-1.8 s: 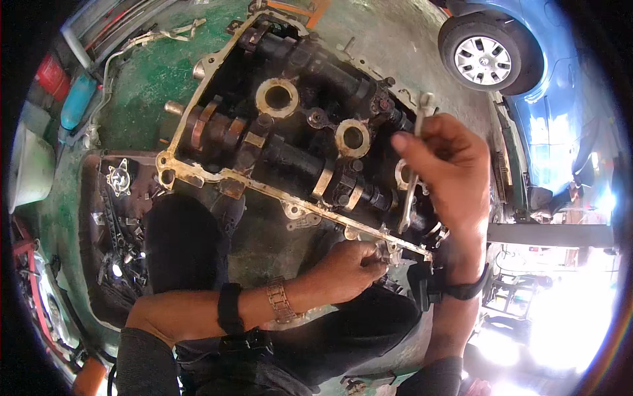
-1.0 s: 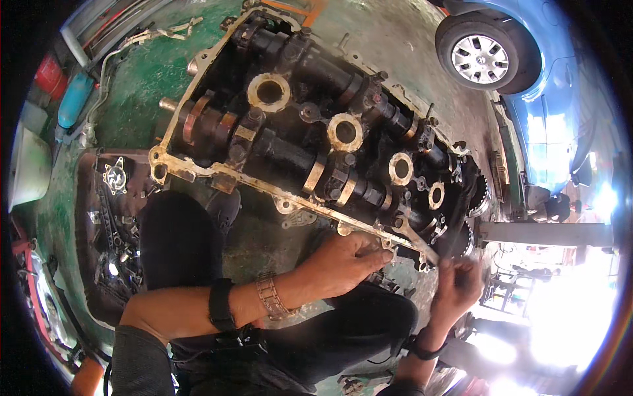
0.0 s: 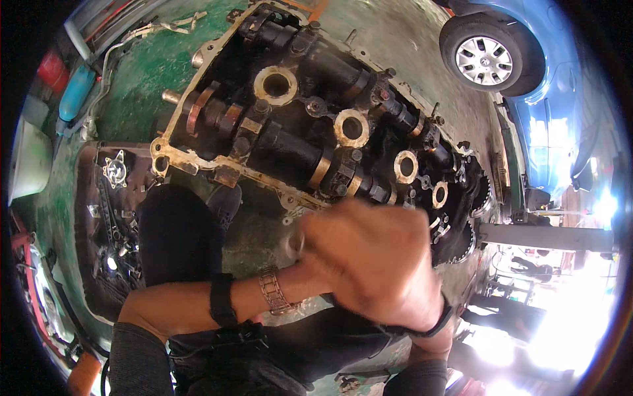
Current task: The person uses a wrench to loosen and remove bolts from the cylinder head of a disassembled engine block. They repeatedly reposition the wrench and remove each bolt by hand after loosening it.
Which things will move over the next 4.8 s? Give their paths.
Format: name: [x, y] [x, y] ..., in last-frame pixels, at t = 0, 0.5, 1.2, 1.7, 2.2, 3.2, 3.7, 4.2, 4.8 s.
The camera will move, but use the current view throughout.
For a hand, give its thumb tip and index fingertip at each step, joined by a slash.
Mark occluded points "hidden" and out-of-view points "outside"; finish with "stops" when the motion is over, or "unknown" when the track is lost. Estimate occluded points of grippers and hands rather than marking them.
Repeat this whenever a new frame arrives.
silver combination wrench: [297, 243] [437, 184] [388, 265] [364, 241] [417, 165] [416, 261] [388, 266] [368, 267] [348, 247]
left hand: [386, 257]/[381, 253] [390, 254]/[386, 253] [377, 256]/[369, 260] [375, 256]/[372, 256] [378, 256]/[377, 257] [376, 252]/[376, 254] [381, 252]/[373, 257] [378, 251]/[372, 243] [380, 259]/[375, 255]
right hand: [310, 260]/[315, 232] [454, 146]/[470, 128] [352, 317]/[364, 302] [331, 274]/[332, 255] [409, 133]/[417, 139] [411, 299]/[434, 277] [349, 316]/[350, 290] [332, 311]/[334, 308] [312, 279]/[303, 259]

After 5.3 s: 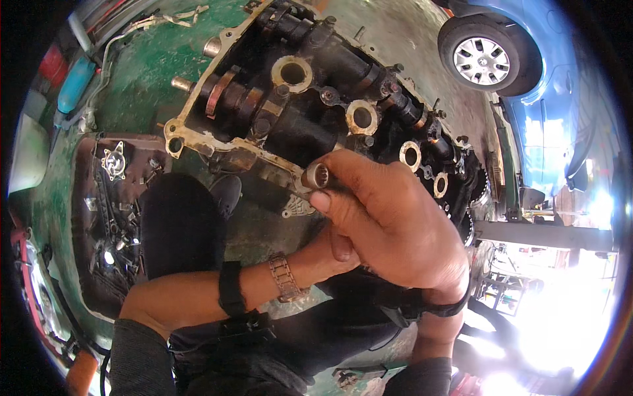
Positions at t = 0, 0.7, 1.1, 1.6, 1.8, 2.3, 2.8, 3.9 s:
silver combination wrench: [326, 182] [329, 181] [339, 167] [368, 95] [404, 157] [437, 164] [443, 193] [401, 241]
left hand: [393, 239]/[387, 230] [397, 232]/[389, 214] [396, 227]/[385, 203] [412, 216]/[398, 200] [413, 214]/[403, 205] [406, 221]/[394, 202] [400, 211]/[396, 219] [351, 195]/[356, 216]
right hand: [318, 196]/[324, 191] [331, 180]/[342, 170] [337, 175]/[330, 143] [371, 113]/[369, 83] [391, 103]/[397, 80] [454, 117]/[461, 103] [477, 168]/[477, 166] [418, 268]/[432, 252]

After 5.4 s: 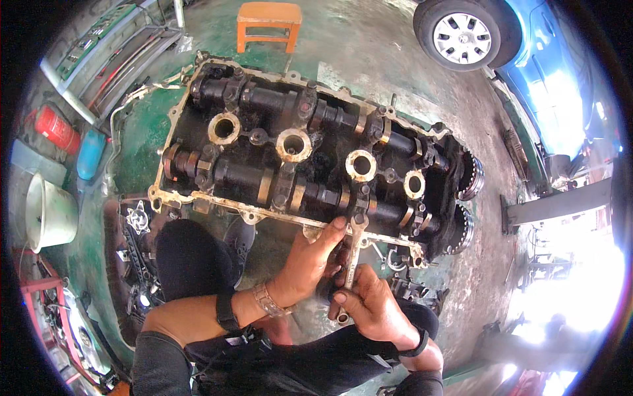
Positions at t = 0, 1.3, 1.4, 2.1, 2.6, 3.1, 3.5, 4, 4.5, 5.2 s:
silver combination wrench: [352, 265] [407, 241] [407, 240] [405, 241] [398, 243] [370, 255] [420, 237] [410, 221] [412, 200] [410, 208]
left hand: [339, 223]/[354, 226] [349, 224]/[354, 249] [352, 223]/[350, 251] [348, 222]/[356, 248] [346, 220]/[355, 243] [333, 216]/[348, 243] [336, 217]/[350, 248] [341, 218]/[355, 250] stops
right hand: [335, 294]/[341, 283] [437, 243]/[432, 237] [439, 243]/[436, 235] [427, 245]/[430, 241] [409, 255]/[410, 243] [358, 300]/[381, 253] [429, 259]/[432, 239] [423, 237]/[419, 223] [429, 202]/[423, 197] [426, 212]/[419, 208]

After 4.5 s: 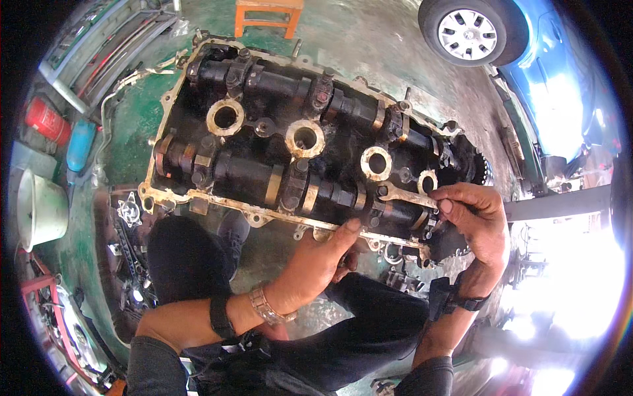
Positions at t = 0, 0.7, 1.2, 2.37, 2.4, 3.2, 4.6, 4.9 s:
silver combination wrench: [423, 201] [420, 208] [408, 225] [422, 219] [421, 219] [418, 218] [362, 223] [361, 225]
left hand: [353, 219]/[363, 248] [353, 218]/[365, 249] [356, 219]/[362, 251] [353, 220]/[364, 251] [353, 220]/[364, 251] [353, 222]/[362, 251] [285, 202]/[333, 245] [285, 204]/[334, 245]
right hand: [440, 204]/[434, 198] [437, 214]/[430, 209] [420, 261]/[423, 228] [432, 240]/[433, 219] [431, 241]/[433, 219] [429, 242]/[432, 220] [377, 243]/[373, 218] [375, 243]/[373, 220]

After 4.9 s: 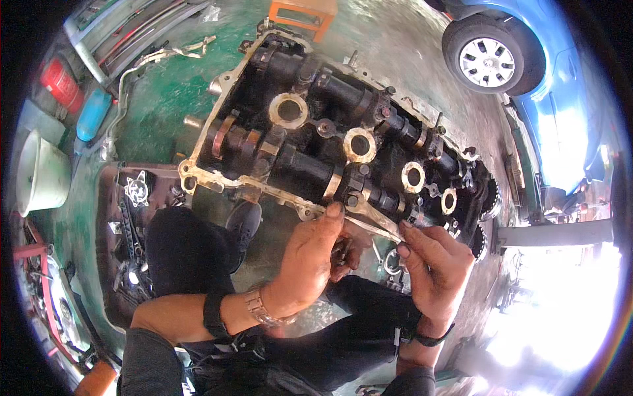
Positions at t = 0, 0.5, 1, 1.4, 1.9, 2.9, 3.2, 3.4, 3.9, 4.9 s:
silver combination wrench: [394, 230] [355, 255] [211, 208] [401, 150] [395, 249] [405, 160] [422, 216] [383, 259] [347, 265] [219, 177]
left hand: [330, 202]/[365, 246] [352, 248]/[365, 260] [364, 248]/[366, 265] [376, 244]/[381, 265] [376, 243]/[378, 267] [379, 243]/[384, 267] [378, 244]/[383, 265] [377, 248]/[382, 263] [372, 243]/[378, 259] [374, 237]/[372, 264]
right hand: [403, 248]/[406, 226] [331, 317]/[328, 296] [233, 225]/[242, 207] [401, 113]/[430, 80] [409, 289]/[410, 273] [413, 126]/[444, 96] [443, 216]/[455, 215] [382, 301]/[385, 276] [321, 342]/[331, 292] [221, 204]/[225, 169]

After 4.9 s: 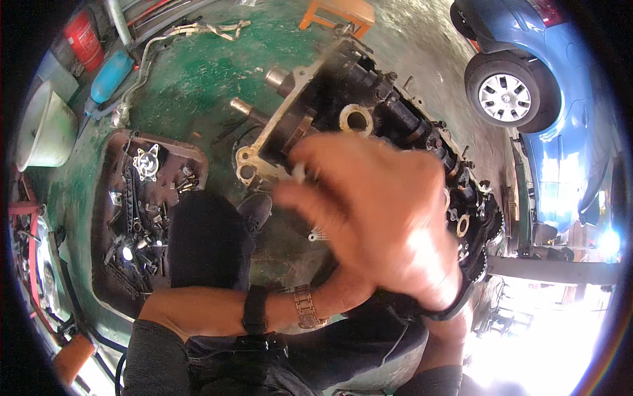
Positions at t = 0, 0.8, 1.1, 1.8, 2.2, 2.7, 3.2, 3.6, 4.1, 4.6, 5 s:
silver combination wrench: [300, 173] [437, 242] [404, 267] [303, 226] [438, 174] [442, 241] [371, 270] [357, 157] [446, 201] [414, 264] [417, 268]
left hand: [399, 248]/[392, 272] [389, 228]/[396, 268] [382, 221]/[387, 267] [389, 230]/[395, 258] [395, 228]/[395, 261] [392, 226]/[395, 260] [393, 238]/[391, 259] [391, 230]/[391, 256] [393, 227]/[398, 259] [391, 230]/[394, 262] [390, 225]/[396, 260]
right hand: [294, 201]/[310, 167] [455, 246]/[464, 247] [387, 308]/[403, 294] [333, 239]/[336, 220] [439, 139]/[454, 148] [466, 249]/[479, 251] [351, 315]/[341, 301] [355, 198]/[371, 167] [466, 186]/[478, 181] [407, 310]/[414, 299] [422, 318]/[430, 312]

